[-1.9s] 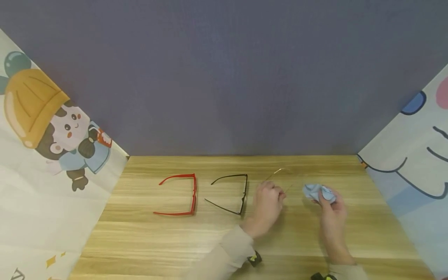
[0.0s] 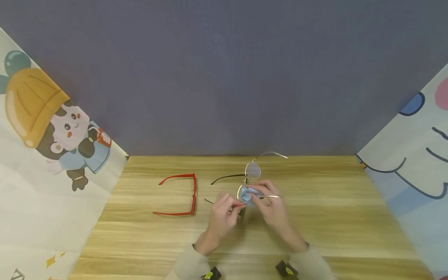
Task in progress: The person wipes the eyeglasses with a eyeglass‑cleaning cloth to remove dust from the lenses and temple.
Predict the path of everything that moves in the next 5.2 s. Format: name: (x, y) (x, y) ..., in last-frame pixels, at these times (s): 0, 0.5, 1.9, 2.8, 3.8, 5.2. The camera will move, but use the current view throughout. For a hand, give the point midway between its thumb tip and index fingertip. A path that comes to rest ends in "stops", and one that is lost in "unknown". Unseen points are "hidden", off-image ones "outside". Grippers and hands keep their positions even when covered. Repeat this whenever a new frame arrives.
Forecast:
gold wire-frame eyeglasses: (251, 181) (245, 180) (249, 184) (251, 184) (250, 191) (255, 195)
light blue cleaning cloth: (249, 194) (240, 198) (245, 195) (243, 197) (258, 187) (262, 186)
right hand: (251, 192) (242, 198) (246, 194) (243, 196) (262, 186) (263, 185)

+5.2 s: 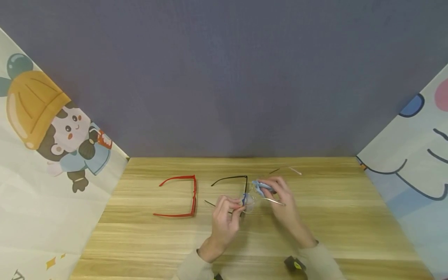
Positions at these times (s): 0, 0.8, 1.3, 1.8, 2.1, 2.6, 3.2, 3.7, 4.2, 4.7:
light blue cleaning cloth: (262, 187) (260, 190) (260, 190) (259, 192) (257, 193) (259, 193) (261, 191) (267, 189) (270, 190) (272, 192)
left hand: (244, 208) (243, 208) (241, 207) (240, 207) (240, 207) (240, 208) (238, 204) (238, 198) (245, 199) (249, 201)
right hand: (263, 187) (262, 190) (261, 190) (262, 191) (259, 193) (263, 194) (265, 191) (271, 189) (274, 190) (275, 192)

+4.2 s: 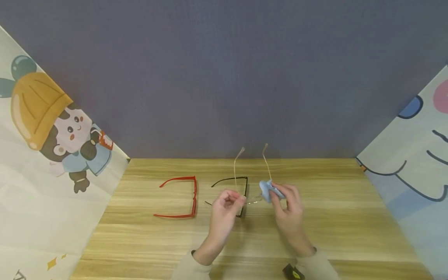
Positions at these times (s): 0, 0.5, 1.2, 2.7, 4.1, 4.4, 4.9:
gold wire-frame eyeglasses: (254, 194) (255, 194) (245, 200) (243, 197) stops
light blue cleaning cloth: (270, 191) (272, 193) (261, 196) (257, 198) (255, 196) (249, 201) (255, 196)
left hand: (245, 200) (250, 202) (248, 197) (241, 193) (238, 190) stops
right hand: (275, 190) (275, 192) (262, 194) (256, 198) (255, 197) (251, 202) (255, 198)

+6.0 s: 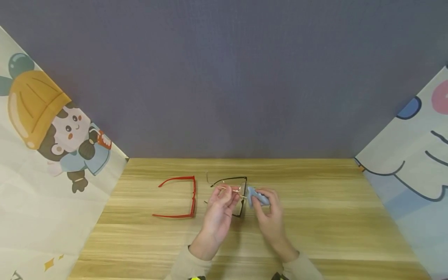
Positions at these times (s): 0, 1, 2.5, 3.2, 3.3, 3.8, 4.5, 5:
light blue cleaning cloth: (257, 197) (264, 191) (260, 196) (258, 196) (259, 195) (262, 195) (267, 193) (260, 194)
left hand: (233, 187) (232, 188) (228, 187) (228, 187) (228, 187) (228, 187) (248, 200) (255, 208)
right hand: (256, 197) (266, 190) (262, 195) (259, 196) (260, 196) (263, 194) (269, 191) (265, 195)

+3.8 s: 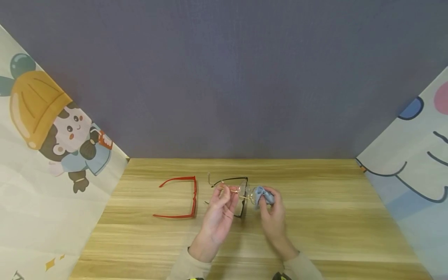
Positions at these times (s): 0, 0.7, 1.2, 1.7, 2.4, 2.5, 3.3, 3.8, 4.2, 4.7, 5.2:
light blue cleaning cloth: (262, 196) (268, 193) (261, 194) (256, 198) (253, 200) (254, 200) (264, 189) (252, 200) (262, 190) (256, 194) (253, 200)
left hand: (229, 188) (249, 200) (256, 209) (255, 212) (252, 213) (252, 214) (256, 217) (252, 214) stops
right hand: (264, 195) (270, 192) (266, 196) (262, 200) (258, 202) (258, 203) (278, 188) (259, 203) (273, 190) (266, 195) (260, 202)

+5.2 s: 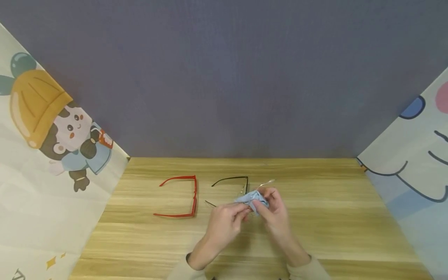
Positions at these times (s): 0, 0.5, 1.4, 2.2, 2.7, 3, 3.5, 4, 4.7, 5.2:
gold wire-frame eyeglasses: (247, 198) (246, 198) (245, 199) (256, 204) (257, 204) (256, 205) (254, 205) (254, 204) (259, 205) (257, 204)
light blue cleaning cloth: (253, 200) (264, 189) (274, 181) (264, 182) (265, 188) (273, 182) (264, 184) (259, 188) (271, 183) (263, 189)
left hand: (252, 213) (253, 214) (246, 211) (253, 222) stops
right hand: (260, 202) (277, 189) (280, 183) (270, 182) (269, 185) (277, 180) (268, 184) (262, 187) (273, 179) (266, 187)

